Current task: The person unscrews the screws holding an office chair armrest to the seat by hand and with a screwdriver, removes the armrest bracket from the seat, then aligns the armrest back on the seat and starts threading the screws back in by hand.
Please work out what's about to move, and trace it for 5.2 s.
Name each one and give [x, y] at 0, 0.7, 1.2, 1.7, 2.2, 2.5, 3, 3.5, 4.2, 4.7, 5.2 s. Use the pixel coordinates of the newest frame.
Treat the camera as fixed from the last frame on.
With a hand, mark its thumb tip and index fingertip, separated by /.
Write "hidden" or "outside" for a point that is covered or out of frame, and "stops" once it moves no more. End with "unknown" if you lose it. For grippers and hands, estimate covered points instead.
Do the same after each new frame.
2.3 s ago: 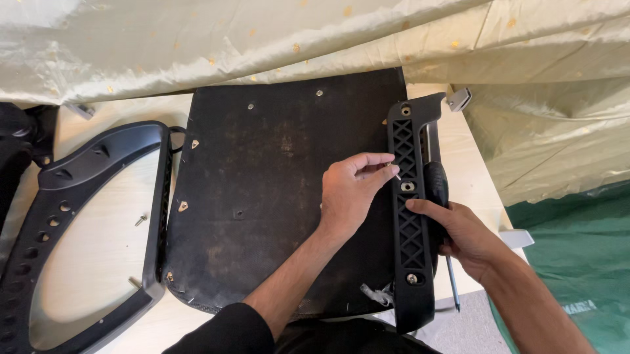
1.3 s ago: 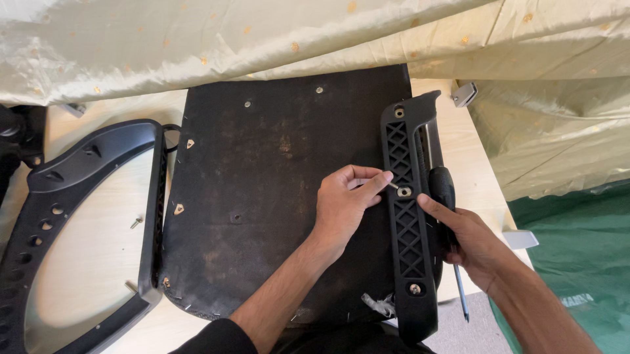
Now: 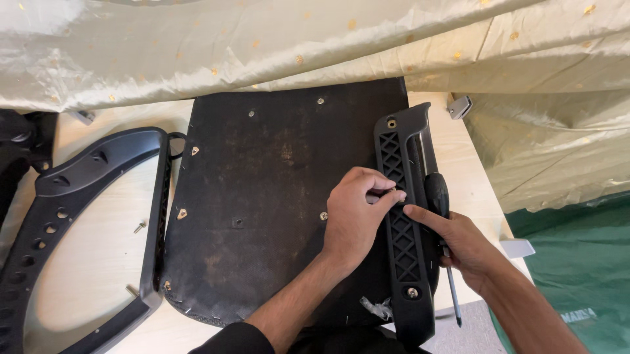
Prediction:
left hand: [401, 194]/[393, 192] [406, 202]/[398, 183] [406, 202]/[408, 192] [399, 205]/[399, 199] [404, 203]/[397, 196] [404, 198]/[397, 189] [407, 198]/[397, 193] [404, 197]/[408, 179] [410, 204]/[403, 187] [402, 201]/[403, 191] [405, 195]/[405, 186]
right hand: [412, 211]/[413, 230] [414, 209]/[415, 233] [409, 213]/[408, 227] [406, 217]/[407, 231] [409, 206]/[407, 234] [413, 196]/[415, 227] [414, 196]/[416, 230] [415, 195]/[415, 231] [419, 193]/[420, 229] stops

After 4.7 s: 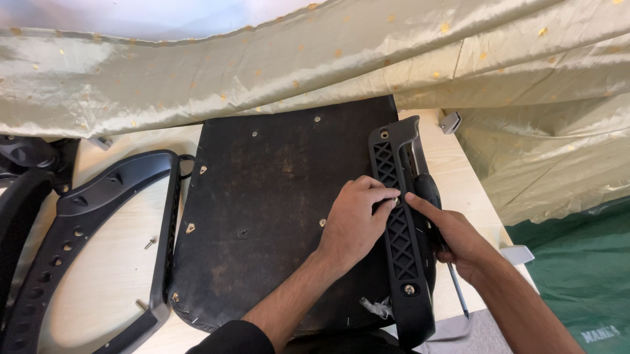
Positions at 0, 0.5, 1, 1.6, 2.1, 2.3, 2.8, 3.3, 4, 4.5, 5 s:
silver screw: [396, 200] [398, 194] [397, 195] [397, 196] [396, 196] [396, 196] [396, 193] [400, 193] stops
left hand: [396, 204]/[397, 195] [398, 198]/[398, 191] [401, 200]/[390, 198] [398, 201]/[394, 196] [398, 201]/[391, 200] [397, 201]/[393, 196] [399, 199]/[390, 194] [399, 197]/[401, 191] [403, 195]/[407, 187] [406, 194]/[400, 191] [404, 199]/[392, 193]
right hand: [412, 197]/[414, 233] [412, 193]/[414, 227] [412, 195]/[415, 231] [399, 223]/[402, 225] [399, 223]/[402, 227] [399, 221]/[403, 226] [400, 215]/[405, 227] [401, 217]/[405, 219] [406, 215]/[407, 218] [406, 215]/[409, 220] [405, 216]/[409, 224]

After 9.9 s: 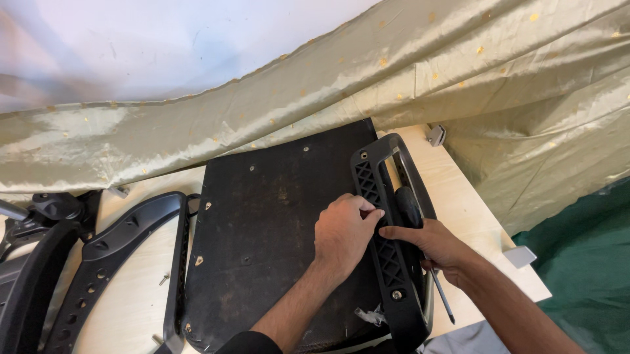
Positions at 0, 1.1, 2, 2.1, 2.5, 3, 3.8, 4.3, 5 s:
left hand: [379, 213]/[370, 218] [377, 212]/[369, 213] [378, 214]/[370, 214] [378, 213]/[368, 218] [376, 216]/[368, 218] [369, 218]/[376, 214] [374, 217]/[371, 216] [340, 232]/[343, 222] [160, 329]/[146, 335]

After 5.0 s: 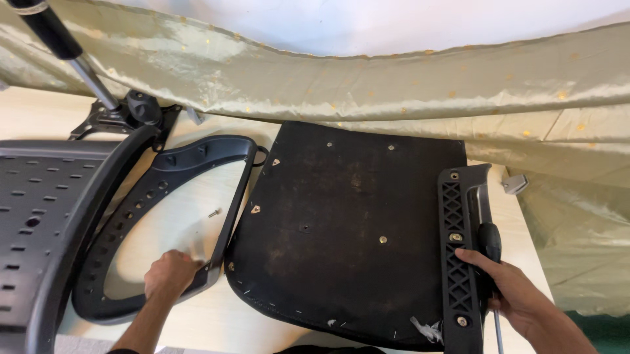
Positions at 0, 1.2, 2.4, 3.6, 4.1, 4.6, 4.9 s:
black-handled screwdriver: [494, 290] [493, 289] [492, 263] [497, 269] [490, 266] [486, 259] [488, 261]
silver screw: hidden [451, 234] hidden [452, 166] [446, 163] stops
left hand: [200, 262]/[186, 263] [442, 232]/[444, 230] [456, 236]/[454, 233] [445, 166]/[439, 156] [441, 164]/[437, 161] stops
right hand: [463, 256]/[459, 273] [459, 250]/[457, 273] [463, 227]/[457, 254] [462, 232]/[459, 262] [462, 224]/[460, 260] [458, 225]/[464, 256] [458, 224]/[462, 263]

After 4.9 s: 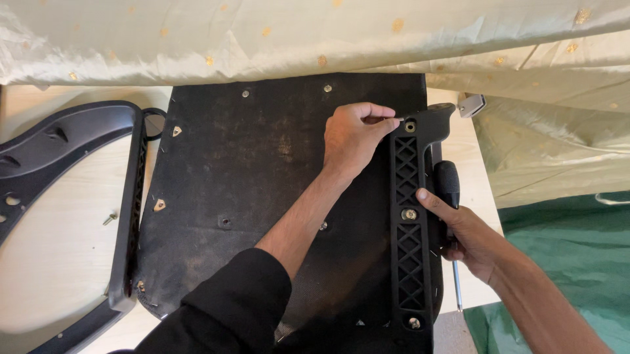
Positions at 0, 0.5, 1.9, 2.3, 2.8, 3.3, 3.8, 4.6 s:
black-handled screwdriver: [452, 231] [452, 234] [443, 208] [442, 204] [444, 205] [441, 207] stops
silver screw: [399, 119] [394, 153] hidden hidden hidden hidden hidden hidden
left hand: [395, 121]/[391, 115] [380, 144]/[399, 151] [428, 156]/[388, 118] [426, 154]/[387, 118] [430, 152]/[388, 124] [398, 117]/[405, 118] [405, 119]/[414, 108] [418, 120]/[412, 113]
right hand: [419, 192]/[424, 233] [422, 191]/[422, 233] [427, 176]/[411, 193] [427, 172]/[411, 196] [421, 176]/[410, 196] [421, 177]/[409, 193] [417, 175]/[404, 188] [417, 174]/[405, 190]

